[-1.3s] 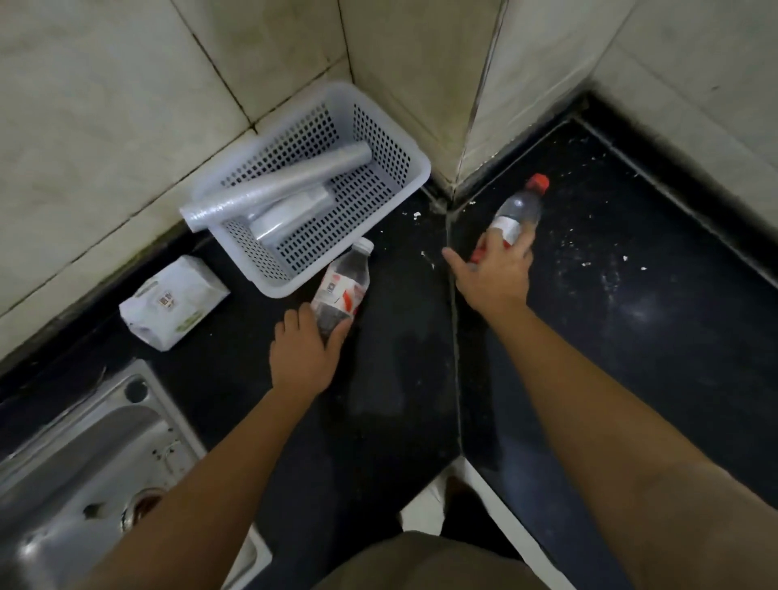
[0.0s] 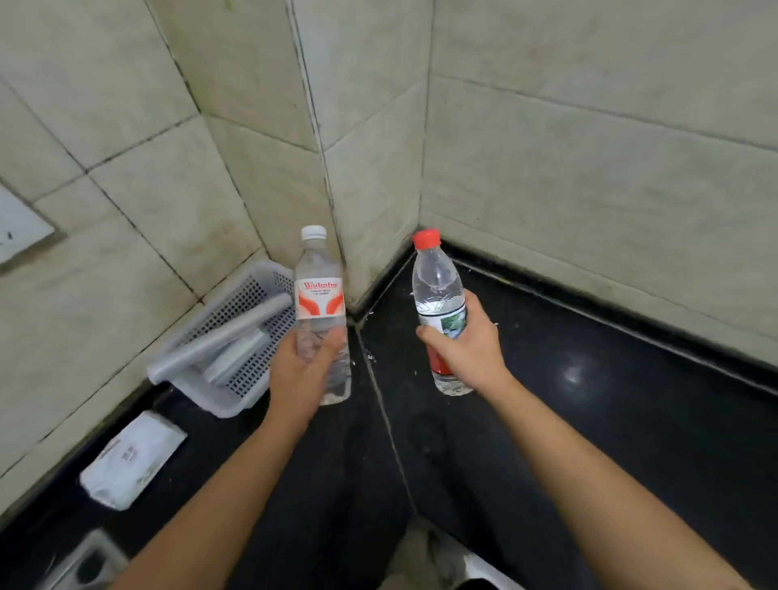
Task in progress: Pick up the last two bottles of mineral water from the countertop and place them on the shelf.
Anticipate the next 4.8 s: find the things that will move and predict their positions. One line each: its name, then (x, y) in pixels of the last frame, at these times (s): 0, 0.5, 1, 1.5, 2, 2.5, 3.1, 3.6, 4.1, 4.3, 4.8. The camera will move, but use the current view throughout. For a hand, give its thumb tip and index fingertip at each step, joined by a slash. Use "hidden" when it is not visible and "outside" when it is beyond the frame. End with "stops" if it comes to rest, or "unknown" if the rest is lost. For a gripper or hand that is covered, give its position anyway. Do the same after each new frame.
white-capped water bottle: (321, 316) (569, 428) hidden hidden hidden hidden hidden hidden hidden hidden hidden
red-capped water bottle: (441, 316) outside hidden hidden hidden hidden hidden hidden hidden hidden hidden
left hand: (338, 332)/(329, 332) (624, 480)/(577, 424) unknown
right hand: (422, 332)/(441, 294) outside/(773, 555) unknown

